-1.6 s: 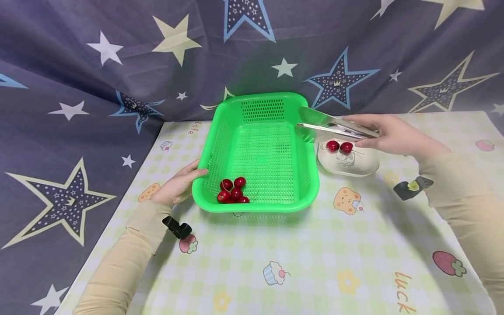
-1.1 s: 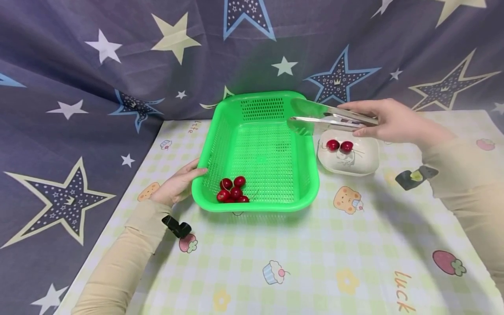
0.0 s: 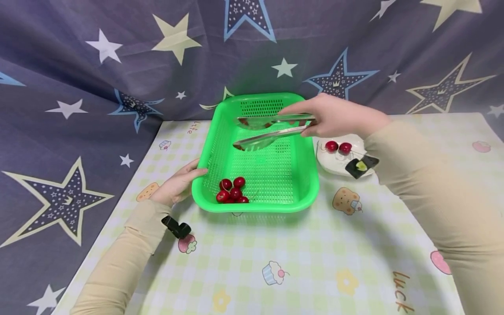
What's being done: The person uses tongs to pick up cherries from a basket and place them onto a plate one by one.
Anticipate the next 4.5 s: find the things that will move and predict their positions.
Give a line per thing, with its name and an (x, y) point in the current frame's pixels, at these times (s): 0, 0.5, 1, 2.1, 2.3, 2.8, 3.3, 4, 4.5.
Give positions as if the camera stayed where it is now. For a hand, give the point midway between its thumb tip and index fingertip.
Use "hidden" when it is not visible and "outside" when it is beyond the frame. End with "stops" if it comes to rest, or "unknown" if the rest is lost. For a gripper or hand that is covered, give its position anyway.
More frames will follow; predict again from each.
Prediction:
metal tongs: (276, 128) (252, 143) (249, 157) (253, 164) (254, 165) (254, 167) (252, 166) (254, 160) (258, 153)
red cherry: (239, 182) (239, 182) (239, 182) (239, 182) (239, 182) (240, 179) (237, 178) (237, 174) (236, 166)
right hand: (284, 126) (261, 139) (257, 153) (261, 160) (261, 160) (262, 161) (260, 159) (262, 155) (266, 150)

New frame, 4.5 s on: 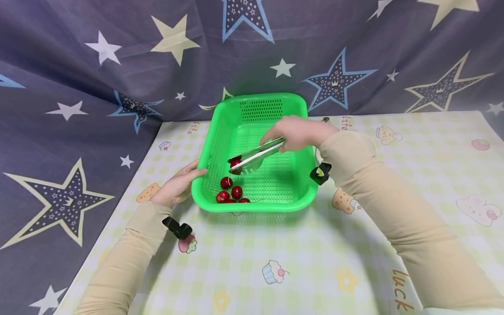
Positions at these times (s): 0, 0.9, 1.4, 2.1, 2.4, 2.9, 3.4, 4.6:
metal tongs: (257, 153) (278, 151) (300, 150) (336, 149) (355, 147) (384, 147) (390, 148) (373, 147)
red cherry: (235, 166) (252, 158) (269, 155) (301, 150) (318, 147) (347, 146) (359, 146) (346, 146)
right hand: (265, 150) (288, 147) (308, 148) (342, 151) (360, 150) (390, 150) (398, 148) (379, 147)

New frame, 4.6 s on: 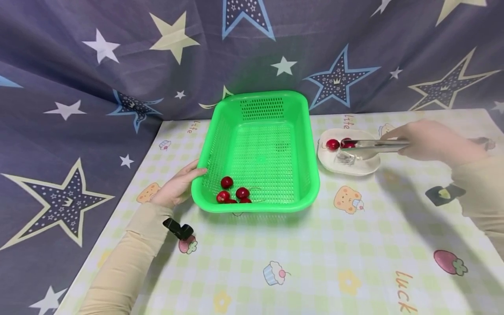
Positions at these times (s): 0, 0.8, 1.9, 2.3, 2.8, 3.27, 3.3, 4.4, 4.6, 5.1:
metal tongs: (376, 146) (360, 152) (376, 141) (376, 143) (376, 135) (364, 123) (362, 123) (281, 130) (264, 137) (250, 156)
red cherry: (348, 145) (341, 154) (340, 160) (340, 160) (340, 160) (340, 160) (340, 160) (340, 160) (340, 160) hidden
right hand: (382, 146) (367, 155) (379, 144) (381, 148) (378, 139) (366, 125) (365, 125) (289, 127) (273, 131) (259, 150)

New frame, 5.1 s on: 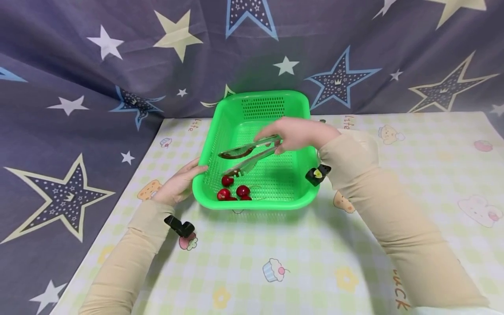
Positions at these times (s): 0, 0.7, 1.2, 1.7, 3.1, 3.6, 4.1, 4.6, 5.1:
metal tongs: (252, 154) (257, 170) (258, 172) (258, 173) (271, 159) (279, 160) (292, 155) (316, 146) (355, 145)
red cherry: (243, 192) (243, 192) (244, 191) (244, 188) (248, 167) (252, 167) (264, 158) (286, 139) (322, 133)
right hand: (260, 148) (265, 162) (265, 165) (264, 166) (279, 154) (287, 158) (302, 156) (322, 152) (359, 150)

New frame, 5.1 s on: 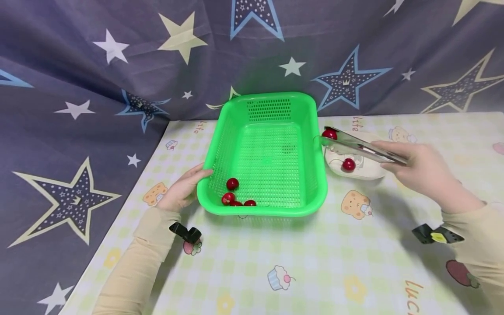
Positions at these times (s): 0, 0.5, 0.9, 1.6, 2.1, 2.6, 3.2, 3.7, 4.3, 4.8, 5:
metal tongs: (364, 148) (392, 153) (405, 154) (391, 162) (389, 161) (389, 160) (399, 149) (402, 152) (392, 147) (365, 131) (346, 123)
red cherry: (329, 136) (358, 141) (373, 143) (362, 153) stops
right hand: (369, 154) (398, 159) (411, 159) (398, 164) (396, 164) (397, 163) (404, 156) (404, 160) (397, 155) (369, 137) (349, 130)

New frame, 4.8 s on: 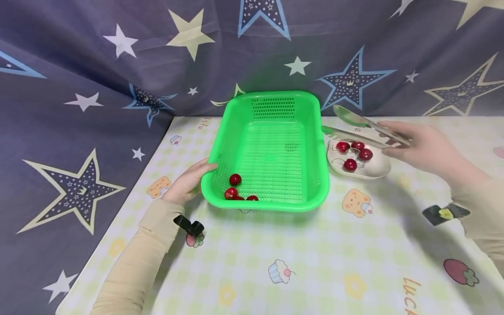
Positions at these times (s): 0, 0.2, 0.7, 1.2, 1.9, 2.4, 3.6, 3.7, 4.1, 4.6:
metal tongs: (368, 130) (350, 122) (288, 117) (258, 126) (257, 154) (254, 157) (252, 170) stops
right hand: (372, 137) (352, 129) (296, 121) (266, 127) (262, 152) (261, 156) (258, 168) stops

